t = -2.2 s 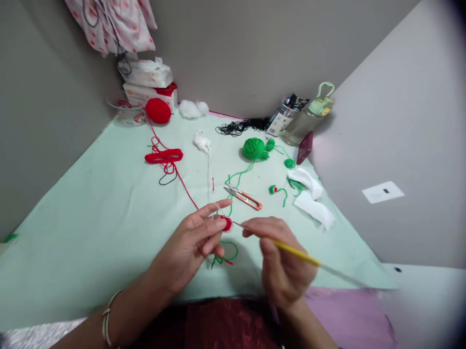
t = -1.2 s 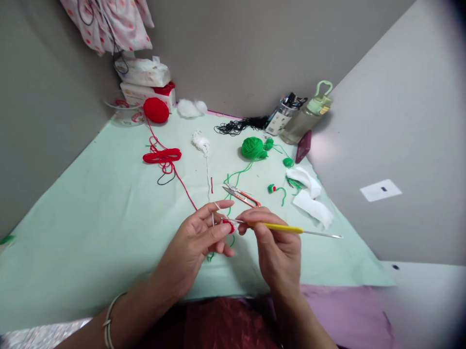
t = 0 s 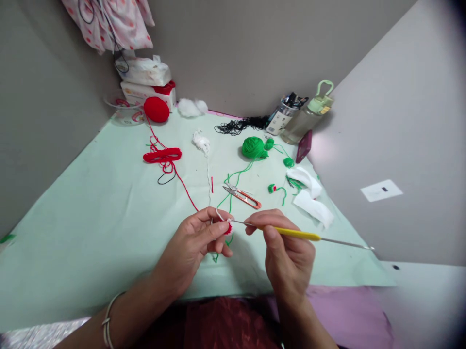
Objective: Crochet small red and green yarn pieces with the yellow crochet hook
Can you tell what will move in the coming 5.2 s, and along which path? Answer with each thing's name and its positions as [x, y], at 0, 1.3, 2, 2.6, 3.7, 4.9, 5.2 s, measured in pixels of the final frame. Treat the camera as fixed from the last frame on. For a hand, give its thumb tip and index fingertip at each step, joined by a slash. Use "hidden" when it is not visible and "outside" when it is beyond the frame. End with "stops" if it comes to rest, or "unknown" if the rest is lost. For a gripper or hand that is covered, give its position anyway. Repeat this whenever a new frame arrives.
yellow crochet hook: [295, 234] [294, 224] [298, 234] [284, 232] [294, 243] [278, 232] [280, 231]
red and white crochet piece: [229, 228] [232, 234] [230, 233] [236, 235] [227, 226] [234, 229] [237, 230]
white yarn strand: [217, 210] [221, 216] [220, 215] [213, 210] [205, 211] [215, 207] [215, 208]
left hand: [233, 221]/[231, 224] [239, 226]/[236, 231] [234, 225]/[234, 231] [241, 229]/[229, 189] [234, 224]/[221, 188] [239, 220]/[236, 204] [241, 223]/[235, 198]
right hand: [264, 225]/[251, 224] [273, 222]/[259, 226] [266, 227]/[251, 231] [260, 228]/[249, 228] [260, 232]/[245, 231] [252, 223]/[241, 222] [253, 225]/[242, 224]

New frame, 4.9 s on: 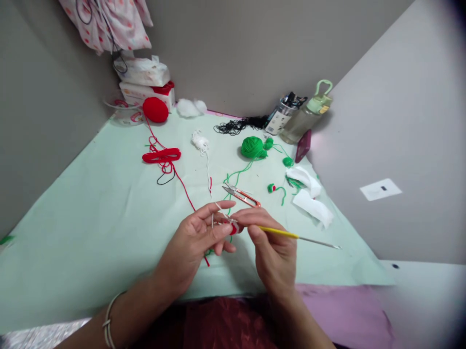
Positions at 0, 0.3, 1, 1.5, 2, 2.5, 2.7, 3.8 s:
yellow crochet hook: [278, 232] [280, 230] [280, 221] [295, 241] [280, 232] [284, 228] [284, 222] [293, 229]
loose green yarn strand: [210, 253] [217, 252] [210, 253] [208, 253] [229, 248] [218, 249] [214, 249] [222, 248]
left hand: [239, 220]/[236, 203] [241, 222]/[235, 198] [238, 222]/[237, 204] [236, 222]/[231, 200] [241, 224]/[240, 204] [235, 220]/[234, 202] [238, 220]/[239, 206] [235, 217]/[230, 222]
right hand: [251, 222]/[240, 222] [253, 224]/[241, 223] [258, 218]/[246, 218] [258, 232]/[244, 225] [253, 222]/[239, 222] [259, 221]/[247, 221] [257, 218]/[247, 217] [263, 222]/[252, 219]

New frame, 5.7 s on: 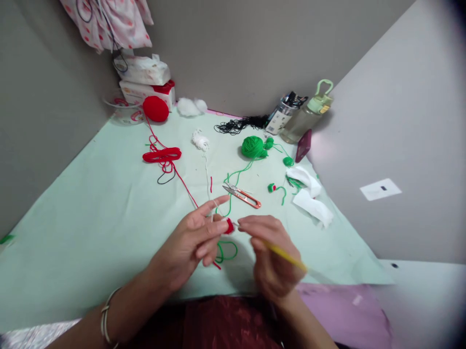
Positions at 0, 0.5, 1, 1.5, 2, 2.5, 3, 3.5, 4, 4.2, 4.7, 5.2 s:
yellow crochet hook: [284, 255] [255, 270] [279, 227] [292, 225] [289, 277] [289, 267] [293, 227] [282, 237] [272, 265] [287, 222] [292, 207] hidden
red and white crochet piece: [229, 226] [229, 223] [233, 228] [230, 229] [228, 229] [229, 222] [230, 226] [237, 228] [233, 229] [226, 225] [274, 226] outside
white yarn strand: [214, 205] [218, 209] [217, 204] [216, 205] [214, 208] [210, 203] [211, 205] [210, 209] [216, 210] [212, 205] [239, 210] [400, 217]
loose red yarn strand: [187, 191] [188, 191] [187, 190] [187, 190] [187, 190] [185, 188] [184, 189] [183, 189] [186, 191] [182, 190] [183, 184] [162, 191]
loose green yarn strand: [226, 252] [228, 248] [211, 246] [209, 247] [213, 245] [218, 244] [222, 242] [224, 245] [228, 248] [219, 250] [203, 233] [154, 169]
left hand: [237, 220]/[232, 200] [239, 218]/[236, 202] [237, 217]/[237, 205] [235, 215]/[234, 205] [231, 221]/[230, 208] [235, 220]/[223, 196] [234, 218]/[231, 198] [239, 225]/[228, 190] [237, 219]/[233, 199] [233, 217]/[232, 197] [225, 222]/[226, 212] [169, 172]/[177, 169]
right hand: [251, 235]/[238, 227] [241, 234]/[227, 225] [252, 221]/[242, 220] [268, 220]/[254, 221] [250, 248]/[234, 242] [254, 240]/[238, 234] [266, 223]/[252, 221] [248, 225]/[239, 221] [244, 235]/[235, 223] [264, 217]/[253, 216] [289, 201]/[275, 207] outside

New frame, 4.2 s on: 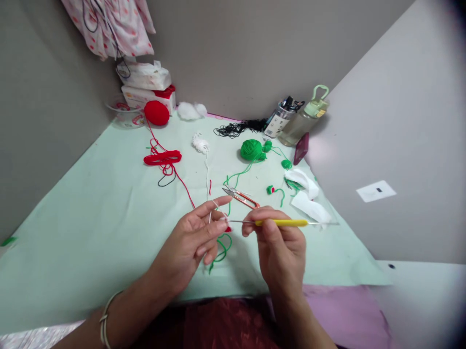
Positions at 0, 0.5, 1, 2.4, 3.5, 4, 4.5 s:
yellow crochet hook: [285, 223] [290, 208] hidden [308, 197] [304, 186] [264, 197] [267, 200]
red and white crochet piece: [227, 226] [273, 227] outside hidden [310, 213] [267, 226] [276, 226]
large green yarn ball: [251, 150] [251, 150] [251, 150] [239, 131] [230, 131] stops
orange thread snips: [242, 199] [242, 199] [242, 199] [242, 199] [242, 199] [242, 199] [251, 202]
white yarn strand: [213, 207] [240, 212] [392, 217] [248, 188] [241, 196] [230, 203] [236, 204]
loose red yarn strand: [185, 192] [185, 187] [165, 199] [162, 194] stops
loose green yarn strand: [221, 250] [204, 232] [159, 179] hidden hidden hidden [164, 167]
left hand: [233, 219]/[232, 199] [226, 223]/[227, 213] [172, 175]/[178, 172] [247, 134]/[246, 126] [266, 149]/[268, 152] [226, 145]/[220, 153] [247, 198]/[248, 197]
right hand: [263, 218]/[253, 217] [287, 203]/[274, 209] outside [321, 208]/[307, 234] [303, 184]/[279, 181] [257, 203]/[249, 211] [265, 206]/[258, 224]

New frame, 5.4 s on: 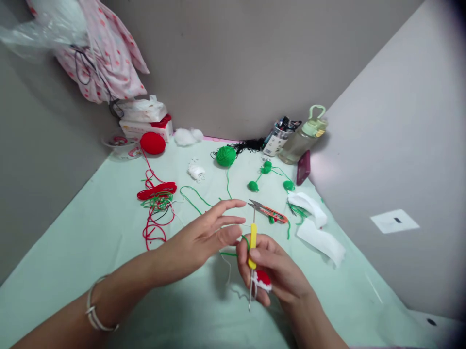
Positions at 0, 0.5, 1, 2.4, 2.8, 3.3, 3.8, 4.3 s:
yellow crochet hook: [253, 245] [266, 300] [303, 328] outside [304, 326] [297, 307] [305, 327] [290, 330]
red and white crochet piece: [262, 279] outside outside [237, 313] [231, 314] [239, 316] [245, 318] [247, 313]
white yarn strand: [229, 271] [235, 348] [219, 319] [181, 259] stops
left hand: [244, 226]/[250, 206] [251, 280]/[263, 285] [224, 266]/[219, 236] [245, 305]/[238, 260] [240, 296]/[239, 267] [243, 308]/[244, 273] [251, 310]/[246, 270] [240, 290]/[247, 268]
right hand: [248, 248]/[239, 263] [252, 313]/[243, 320] [279, 321]/[263, 304] [254, 306]/[244, 304] [274, 307]/[262, 309] [280, 295]/[263, 297] [273, 309]/[260, 310] [252, 309]/[257, 311]

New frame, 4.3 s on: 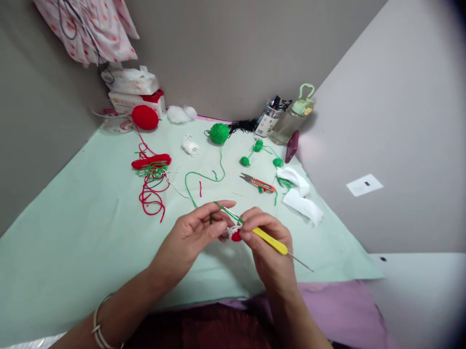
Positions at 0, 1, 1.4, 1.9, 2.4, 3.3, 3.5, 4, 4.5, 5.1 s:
yellow crochet hook: [269, 239] [277, 228] [276, 232] [269, 232] [273, 241] [284, 232] [289, 243] [292, 258] [295, 246] [293, 268]
red and white crochet piece: [235, 234] [247, 233] [242, 233] [237, 231] [231, 234] [222, 236] [222, 236] [222, 235] stops
left hand: [230, 217]/[236, 204] [235, 240]/[237, 220] [220, 211]/[230, 197] [235, 226]/[231, 203] [229, 227]/[230, 205] [224, 225]/[229, 208] [225, 227]/[229, 208] stops
right hand: [239, 232]/[244, 231] [249, 227]/[257, 229] [244, 226]/[251, 230] [238, 226]/[245, 226] [246, 229]/[239, 223] [262, 230]/[248, 231] [259, 237]/[245, 234] [254, 245]/[238, 239] [262, 238]/[247, 236] [252, 248]/[236, 242]

